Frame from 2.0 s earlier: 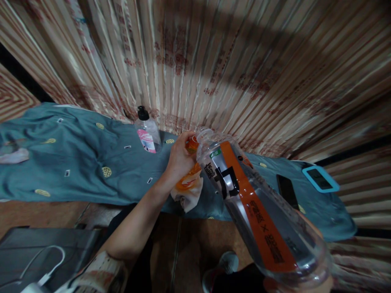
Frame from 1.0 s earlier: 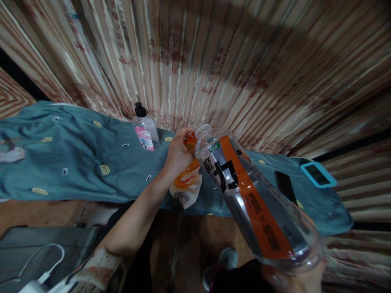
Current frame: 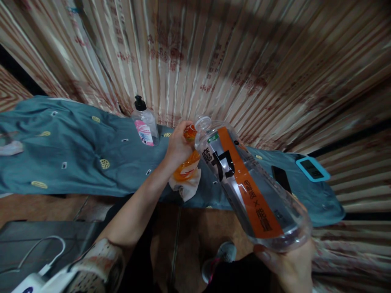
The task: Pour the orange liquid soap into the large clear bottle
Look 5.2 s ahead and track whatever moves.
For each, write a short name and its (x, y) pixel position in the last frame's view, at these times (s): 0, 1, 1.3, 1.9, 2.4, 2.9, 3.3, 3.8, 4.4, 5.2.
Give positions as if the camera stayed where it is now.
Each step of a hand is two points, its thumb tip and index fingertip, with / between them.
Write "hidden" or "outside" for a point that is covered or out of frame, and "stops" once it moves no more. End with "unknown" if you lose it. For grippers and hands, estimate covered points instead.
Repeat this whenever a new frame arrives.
right hand: (249, 238)/(277, 190) (249, 241)/(283, 188) (246, 241)/(281, 188) (243, 242)/(274, 193) (239, 247)/(275, 197) (239, 247)/(284, 200) (240, 253)/(287, 202) (239, 252)/(284, 200) (242, 249)/(275, 202) (248, 250)/(277, 201)

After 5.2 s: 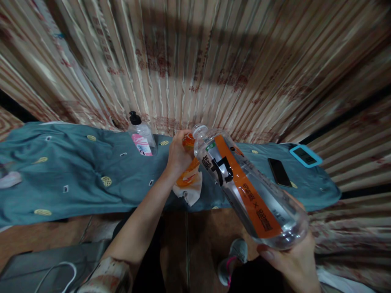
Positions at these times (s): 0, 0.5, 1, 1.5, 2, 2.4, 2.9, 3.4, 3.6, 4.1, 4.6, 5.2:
right hand: (256, 243)/(275, 193) (259, 243)/(274, 190) (258, 240)/(279, 189) (235, 231)/(266, 176) (229, 233)/(259, 175) (260, 237)/(271, 185) (261, 231)/(283, 180) (259, 234)/(279, 183) (258, 234)/(277, 182) (257, 234)/(276, 181) (256, 232)/(276, 181) (255, 236)/(278, 185)

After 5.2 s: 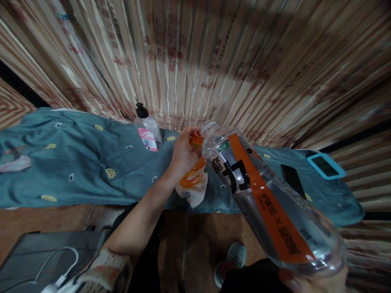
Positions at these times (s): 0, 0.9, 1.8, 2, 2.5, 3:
right hand: (267, 259)/(304, 204) (275, 253)/(305, 204) (249, 247)/(291, 192) (239, 246)/(283, 188) (245, 247)/(285, 191) (269, 255)/(298, 203)

